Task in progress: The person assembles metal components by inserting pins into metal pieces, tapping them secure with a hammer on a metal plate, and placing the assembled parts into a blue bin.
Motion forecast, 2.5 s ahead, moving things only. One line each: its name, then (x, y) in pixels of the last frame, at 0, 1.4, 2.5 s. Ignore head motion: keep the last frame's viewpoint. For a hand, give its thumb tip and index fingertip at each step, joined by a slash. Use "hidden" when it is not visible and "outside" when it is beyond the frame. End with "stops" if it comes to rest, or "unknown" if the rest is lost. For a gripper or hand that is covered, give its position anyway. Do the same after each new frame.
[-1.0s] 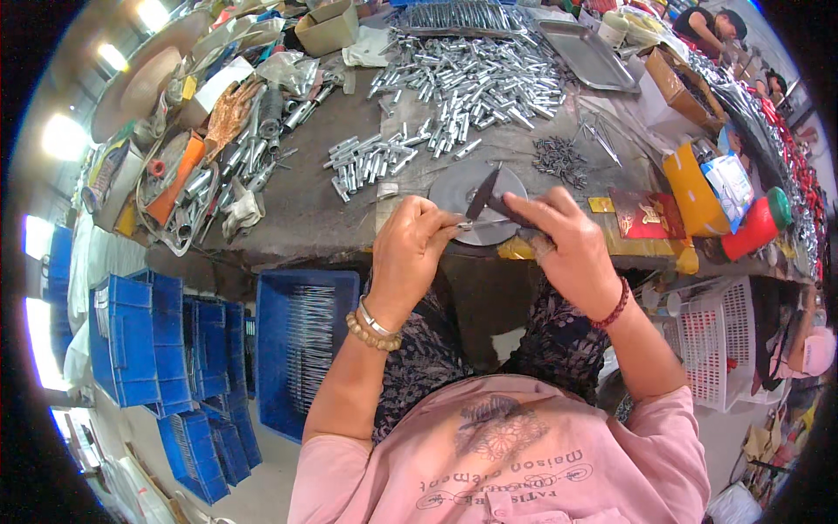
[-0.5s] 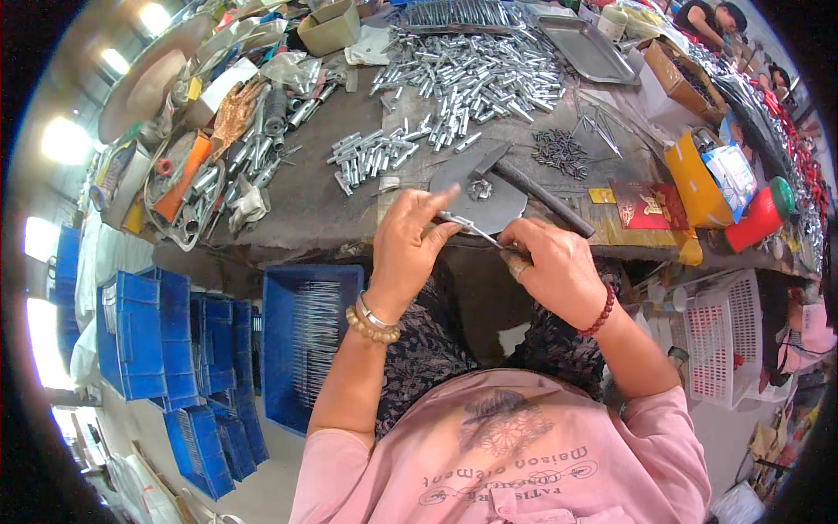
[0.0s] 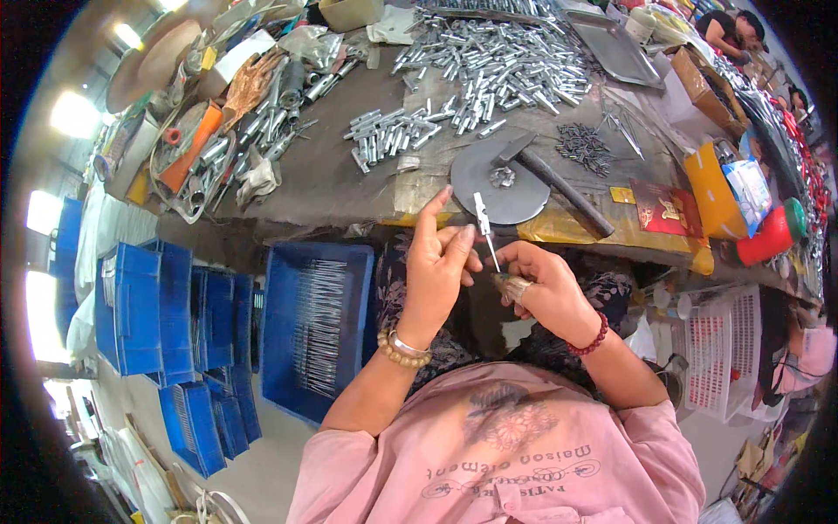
left hand: (467, 228)/(446, 193) (307, 379)/(305, 377) (353, 163)/(348, 151)
right hand: (504, 289)/(492, 271) (514, 225)/(500, 193) (482, 235)/(480, 203)

